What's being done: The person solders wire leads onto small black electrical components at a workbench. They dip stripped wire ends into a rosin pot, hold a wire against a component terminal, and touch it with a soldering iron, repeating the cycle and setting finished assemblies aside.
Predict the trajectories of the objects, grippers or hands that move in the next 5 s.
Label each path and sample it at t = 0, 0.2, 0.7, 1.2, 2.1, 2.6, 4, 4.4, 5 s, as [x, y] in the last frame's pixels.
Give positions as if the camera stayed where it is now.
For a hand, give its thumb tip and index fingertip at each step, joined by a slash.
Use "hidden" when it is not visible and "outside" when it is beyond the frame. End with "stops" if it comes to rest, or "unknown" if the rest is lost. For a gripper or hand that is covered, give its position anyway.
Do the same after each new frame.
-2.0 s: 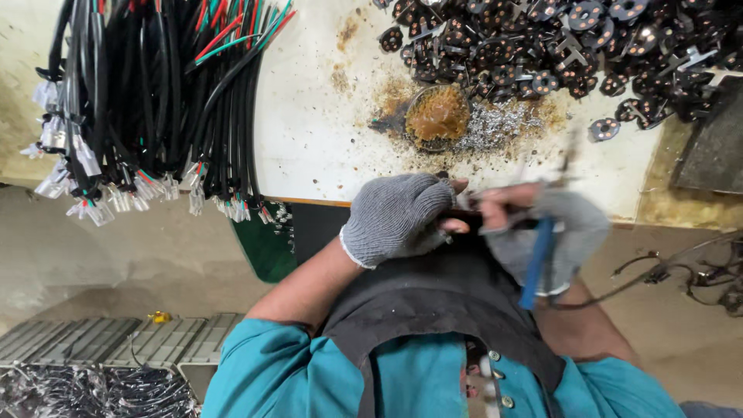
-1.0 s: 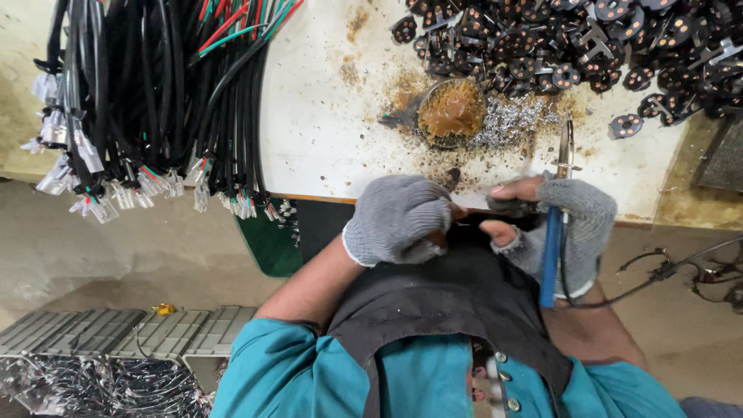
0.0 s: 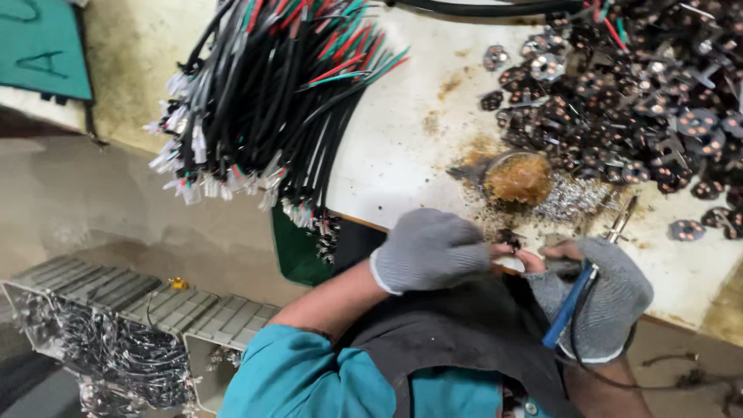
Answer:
blue-handled soldering iron: [590, 271] [577, 270] [568, 274] [568, 282] [573, 287] [611, 342] [606, 304] [580, 282] [553, 285]
black cable with red and green leads: hidden hidden [374, 108] [364, 109] [446, 227] [473, 300] [435, 245] [448, 199] [440, 228]
left hand: [472, 250]/[484, 236] [349, 148]/[339, 152] [372, 149]/[356, 125] [365, 134]/[349, 126] [432, 236]/[438, 229] [458, 318]/[475, 295] [477, 242]/[462, 245] [482, 198]/[465, 194] [479, 224]/[469, 224]
right hand: [522, 254]/[554, 250] [520, 253]/[547, 255] [514, 257]/[546, 263] [515, 259]/[539, 254] [520, 267]/[552, 263] [542, 304]/[542, 294] [535, 276]/[552, 280] [523, 261]/[551, 263] [509, 259]/[531, 265]

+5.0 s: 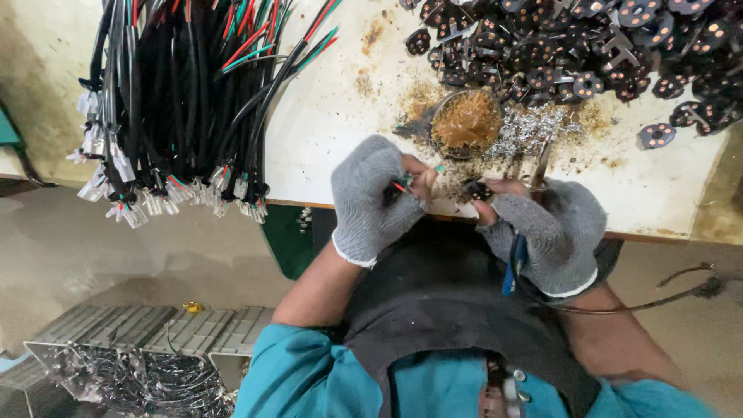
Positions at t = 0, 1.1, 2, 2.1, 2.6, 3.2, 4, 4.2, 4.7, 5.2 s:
blue-handled soldering iron: [526, 221] [534, 270] [527, 267] [530, 268] [534, 270] [526, 268] [529, 272] [531, 271] [559, 242] [549, 208]
black cable with red and green leads: [396, 187] [452, 214] [455, 214] [456, 215] [455, 214] [459, 214] stops
left hand: [436, 173]/[424, 175] [465, 231]/[462, 202] [468, 227]/[462, 203] [469, 227]/[463, 203] [468, 227]/[463, 203] [469, 228]/[462, 204] [471, 226]/[466, 200] [471, 222]/[463, 202] stops
right hand: [478, 204]/[499, 204] [508, 253]/[504, 240] [504, 263]/[504, 243] [505, 262]/[506, 242] [512, 262]/[508, 243] [509, 275]/[498, 249] [513, 266]/[506, 246] [512, 263]/[506, 244] [522, 245]/[531, 223] [497, 205]/[500, 188]

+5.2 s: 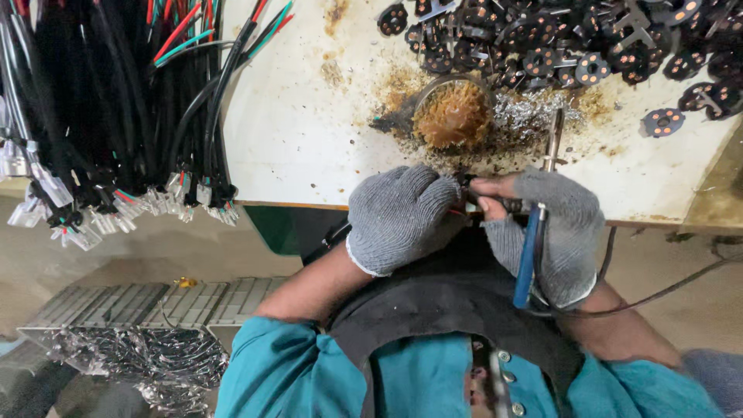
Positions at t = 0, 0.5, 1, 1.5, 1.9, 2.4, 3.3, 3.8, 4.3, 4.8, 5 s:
blue-handled soldering iron: [539, 209] [542, 204] [612, 237] [554, 238] [551, 243] [557, 238] [557, 245] [554, 266] [599, 223] [584, 206] [587, 207]
black cable with red and green leads: [447, 209] [446, 210] [428, 235] [432, 235] [435, 232] [436, 236] [432, 242] [443, 254] [364, 152] [375, 125] [376, 128]
small round black component with copper terminals: [467, 182] [468, 187] [466, 191] [457, 188] [453, 184] [452, 184] [454, 192] [443, 200] [373, 78] [381, 49] [383, 52]
left hand: [459, 217]/[449, 200] [461, 218]/[449, 203] [445, 245]/[440, 227] [465, 249]/[453, 244] [466, 241]/[451, 238] [462, 243]/[442, 236] [466, 255]/[457, 251] [468, 260]/[453, 259] [399, 153]/[381, 154] [406, 120]/[390, 117] [405, 121]/[391, 122]
right hand: [484, 203]/[487, 188] [486, 199]/[491, 189] [510, 212]/[526, 201] [475, 231]/[485, 223] [472, 240]/[486, 224] [478, 238]/[491, 229] [474, 249]/[492, 236] [483, 245]/[498, 242] [523, 190]/[536, 194] [517, 191]/[530, 185] [518, 186]/[529, 183]

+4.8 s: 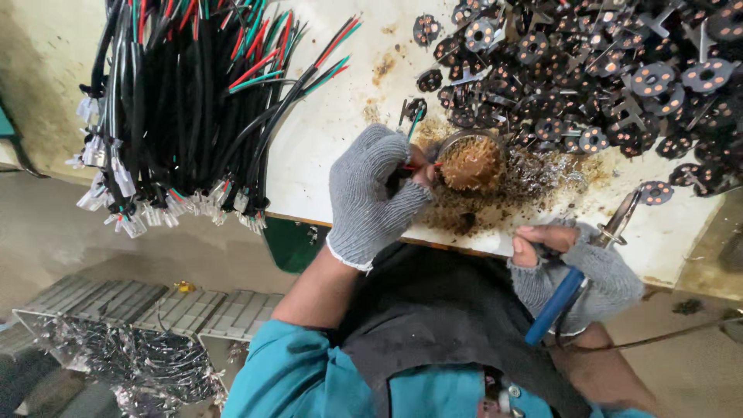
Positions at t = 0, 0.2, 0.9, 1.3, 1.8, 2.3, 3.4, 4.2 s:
blue-handled soldering iron: [579, 266] [581, 267] [543, 296] [563, 314] [518, 281] [515, 272] [506, 308] [519, 318]
black cable with red and green leads: [401, 171] [401, 174] [412, 284] [451, 307] [449, 259] [457, 255] [456, 248] [455, 254]
small round black component with copper terminals: [414, 110] [415, 113] [456, 253] [499, 281] [469, 251] [469, 243] [466, 235] [468, 245]
left hand: [428, 170]/[414, 166] [427, 171]/[415, 170] [428, 315]/[415, 297] [465, 334]/[455, 319] [454, 268]/[449, 258] [457, 265]/[450, 251] stops
right hand: [520, 243]/[532, 240] [520, 239]/[530, 238] [489, 269]/[500, 260] [492, 286]/[505, 280] [478, 261]/[484, 255] [492, 261]/[484, 253] [487, 301]/[484, 286] [491, 303]/[493, 292]

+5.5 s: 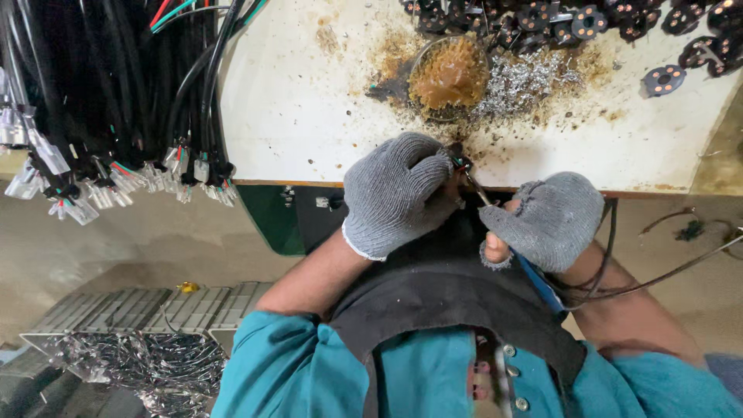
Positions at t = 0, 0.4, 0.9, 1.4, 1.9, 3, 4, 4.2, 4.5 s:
blue-handled soldering iron: [512, 242] [533, 230] [534, 193] [561, 186] [564, 186] [613, 201] [562, 191] [566, 195] [569, 187]
left hand: [453, 181]/[446, 174] [453, 185]/[448, 171] [454, 186]/[448, 176] [453, 184]/[448, 173] [452, 186]/[445, 172] outside [485, 197]/[473, 161] [479, 199]/[472, 167] [461, 193]/[472, 165]
right hand: [492, 231]/[481, 215] [498, 223]/[513, 212] [491, 186]/[500, 176] [491, 170]/[505, 162] [493, 177]/[511, 164] [546, 179]/[615, 165] [499, 174]/[505, 171] [493, 176]/[499, 171] [494, 169]/[505, 167]

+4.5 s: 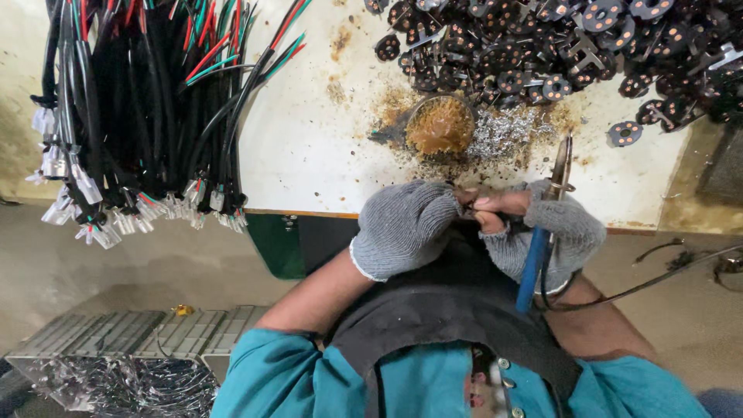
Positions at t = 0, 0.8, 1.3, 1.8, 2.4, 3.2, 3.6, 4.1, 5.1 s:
blue-handled soldering iron: [544, 224] [557, 225] [544, 222] [543, 222] [541, 220] [528, 225] [526, 224] [553, 221] [503, 264]
small round black component with copper terminals: [467, 209] [461, 220] [463, 220] [466, 221] [471, 228] [471, 231] [471, 231] [473, 226] [445, 205]
left hand: [452, 226]/[461, 202] [448, 228]/[457, 211] [454, 227]/[448, 214] [454, 235]/[454, 214] [454, 238]/[457, 221] [455, 241]/[457, 223] [455, 244]/[457, 223] [447, 252]/[452, 223] [435, 209]/[438, 199]
right hand: [479, 206]/[489, 204] [476, 230]/[519, 207] [474, 224]/[504, 211] [473, 226]/[484, 217] [476, 243]/[490, 225] [477, 240]/[490, 231] [473, 240]/[486, 230] [479, 239]/[493, 223] [474, 260]/[497, 265]

